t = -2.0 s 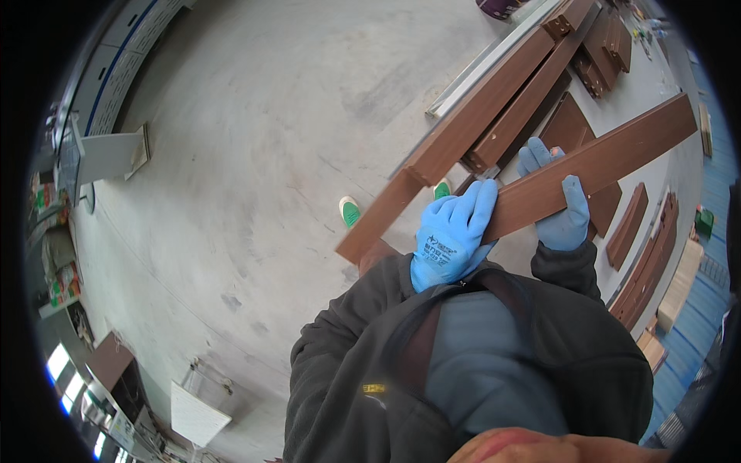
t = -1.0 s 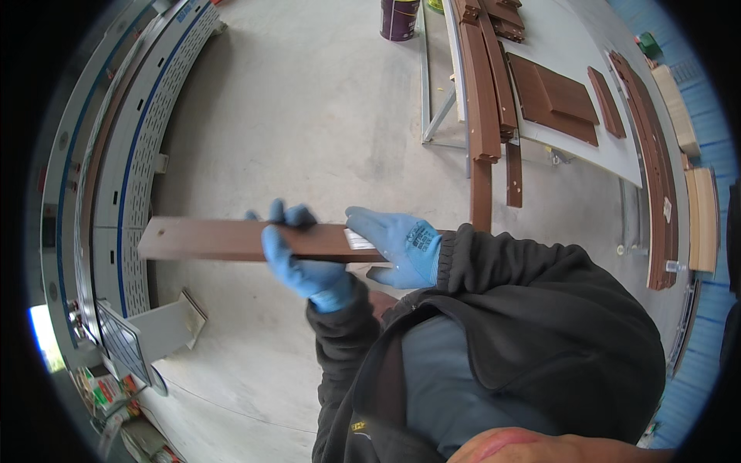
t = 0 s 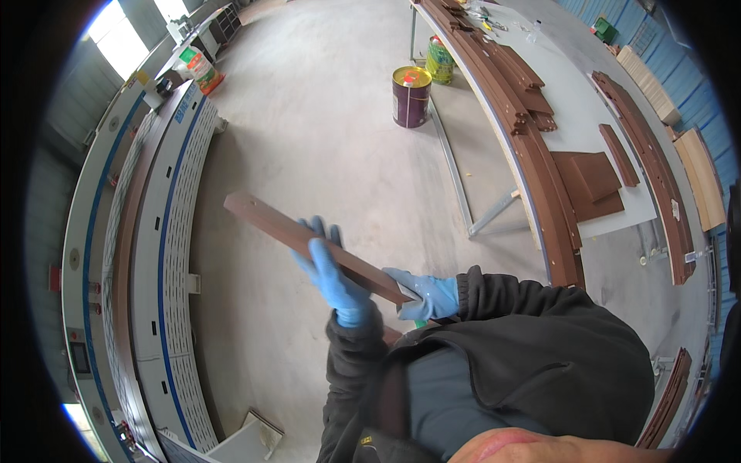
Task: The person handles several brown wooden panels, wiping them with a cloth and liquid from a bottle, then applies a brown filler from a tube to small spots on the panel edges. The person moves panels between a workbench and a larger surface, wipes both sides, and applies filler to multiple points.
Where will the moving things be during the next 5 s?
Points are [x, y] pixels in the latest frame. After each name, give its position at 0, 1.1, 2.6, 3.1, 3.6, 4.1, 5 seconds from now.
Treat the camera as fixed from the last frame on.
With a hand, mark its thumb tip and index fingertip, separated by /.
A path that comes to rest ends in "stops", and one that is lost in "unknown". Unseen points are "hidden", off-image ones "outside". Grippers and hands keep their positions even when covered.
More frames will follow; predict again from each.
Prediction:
short brown wooden plank with label near one end: [322, 251] [418, 142] [526, 122] [526, 122] hidden hidden hidden
left hand: [313, 243]/[295, 227] [278, 205]/[285, 208] [377, 104]/[376, 112] [355, 55]/[357, 60] [330, 43]/[330, 49] [335, 20]/[336, 24] [367, 3]/[366, 9]
right hand: [398, 315]/[378, 278] [439, 200]/[466, 181] [454, 102]/[454, 96] [414, 75]/[417, 76] [398, 31]/[400, 33] [400, 4]/[403, 5] outside

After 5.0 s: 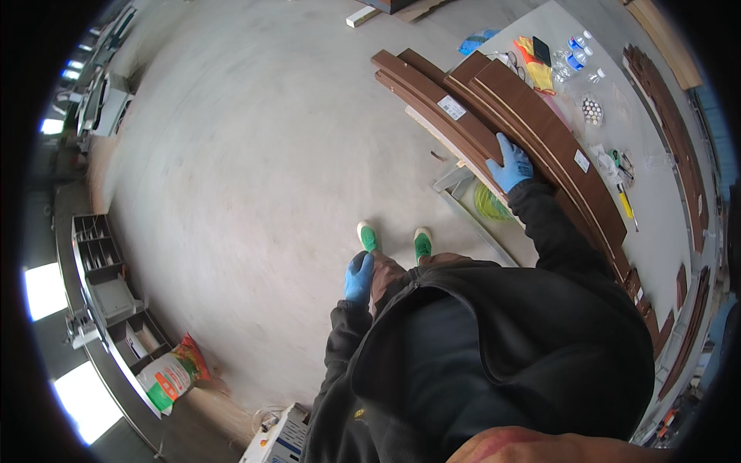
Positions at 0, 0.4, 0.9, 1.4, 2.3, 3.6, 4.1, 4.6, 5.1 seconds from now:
narrow brown wooden strip with white label: [472, 127] [508, 99] [400, 149] [376, 174] [400, 172] [485, 109] [524, 104] [535, 114] [472, 124]
narrow brown wooden strip with label and end holes: hidden [456, 123] [456, 123] [456, 123] [456, 123] [456, 123] [467, 130] [467, 135] [427, 136]
left hand: [370, 256]/[367, 251] [348, 192]/[348, 191] [328, 125]/[353, 119] [332, 135]/[351, 132] [332, 132]/[345, 130] [361, 50]/[361, 51] [387, 76]/[380, 78] [394, 92]/[396, 94] [363, 95]/[367, 104]
right hand: [490, 162]/[500, 133] [511, 154]/[531, 129] [421, 202]/[438, 170] [401, 216]/[414, 185] [413, 207]/[436, 177] [495, 142]/[515, 121] [525, 139]/[546, 124] [530, 149]/[554, 138] [477, 163]/[499, 142]

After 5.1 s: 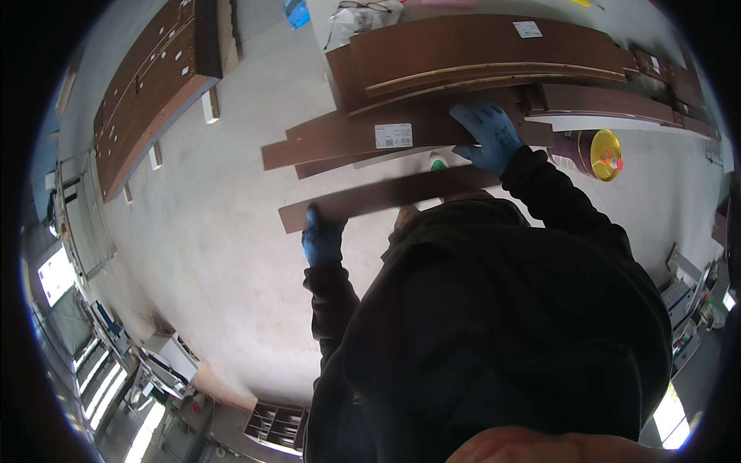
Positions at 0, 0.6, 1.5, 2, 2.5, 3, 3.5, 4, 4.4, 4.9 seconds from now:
narrow brown wooden strip with white label: [419, 133] [417, 138] [385, 149] [385, 149] hidden hidden hidden hidden hidden hidden
narrow brown wooden strip with label and end holes: [405, 191] [398, 212] [324, 234] [234, 282] [209, 276] [165, 262] [108, 202] [95, 221] [80, 232] [74, 237]
left hand: [319, 209]/[326, 201] [304, 239]/[316, 227] [263, 247]/[274, 233] [208, 338]/[211, 324] [195, 299]/[193, 294] [182, 266]/[156, 256] [120, 224]/[126, 194] [92, 229]/[93, 217] [86, 236]/[88, 219] [86, 248]/[87, 234]
right hand: [459, 149]/[454, 111] [449, 147]/[440, 118] [338, 261]/[307, 223] [335, 164]/[302, 141] [264, 254]/[225, 226] [195, 249]/[175, 236] [125, 189]/[138, 199] [135, 170]/[145, 173] [107, 223]/[94, 219] [95, 170]/[92, 161]

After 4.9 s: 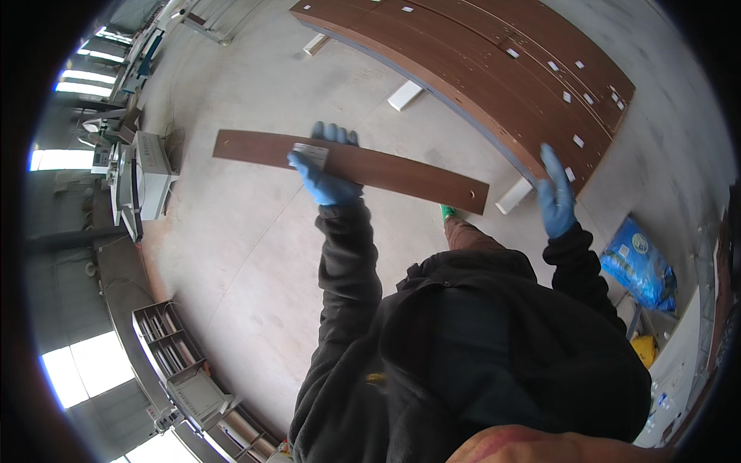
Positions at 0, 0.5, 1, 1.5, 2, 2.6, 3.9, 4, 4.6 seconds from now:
narrow brown wooden strip with label and end holes: [353, 163] [287, 90] [252, 58] [243, 10] outside outside outside outside outside
left hand: [288, 156]/[322, 125] [267, 79]/[233, 80] [208, 91]/[205, 95] [216, 20]/[239, 9] outside outside outside stops
right hand: [537, 184]/[549, 153] [339, 98]/[335, 80] [280, 56]/[288, 45] [259, 10]/[268, 6] outside outside outside outside outside

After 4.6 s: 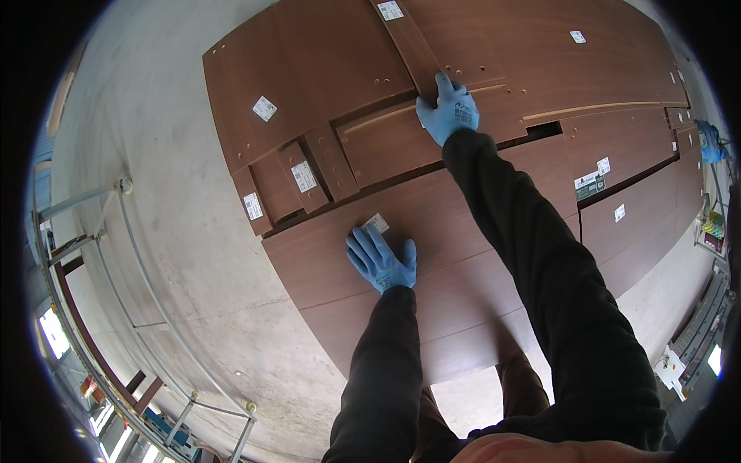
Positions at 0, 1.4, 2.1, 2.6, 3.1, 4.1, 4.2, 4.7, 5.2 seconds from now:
narrow brown wooden strip with label and end holes: [398, 23] [573, 396] [658, 443] [689, 404] hidden hidden hidden hidden hidden
left hand: [408, 239]/[370, 226] [483, 365]/[482, 346] [620, 417]/[619, 407] [663, 389]/[661, 384] [703, 337]/[700, 334] [716, 236]/[714, 230] [715, 229]/[713, 226] unknown
right hand: [421, 101]/[439, 78] [545, 433]/[564, 407] [606, 460]/[618, 447] [647, 425]/[659, 411] [691, 367]/[697, 355] unknown

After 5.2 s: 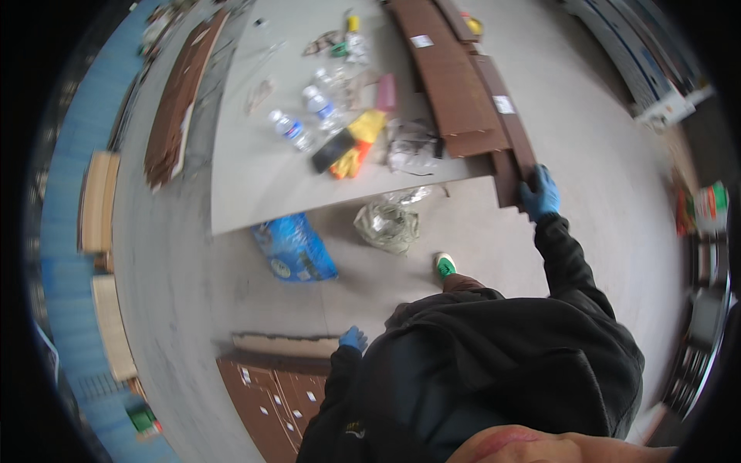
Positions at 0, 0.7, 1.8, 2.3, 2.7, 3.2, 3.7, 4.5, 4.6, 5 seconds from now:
narrow brown wooden strip with label and end holes: [509, 117] [377, 154] hidden hidden hidden hidden hidden hidden hidden hidden
left hand: [361, 322]/[359, 322] [280, 300]/[280, 296] [234, 325]/[240, 329] [193, 277]/[196, 281] [181, 219]/[184, 221] [183, 192]/[186, 195] [180, 153]/[179, 156] [196, 102]/[195, 103] [197, 96]/[197, 98] [196, 70]/[199, 72]
right hand: [524, 184]/[536, 166] [296, 249]/[285, 228] [234, 219]/[235, 199] [241, 212]/[250, 197] [210, 205]/[213, 192] [202, 136]/[205, 128] [202, 118]/[211, 116] [230, 63]/[237, 62] [229, 58]/[236, 58] [221, 47]/[228, 47]

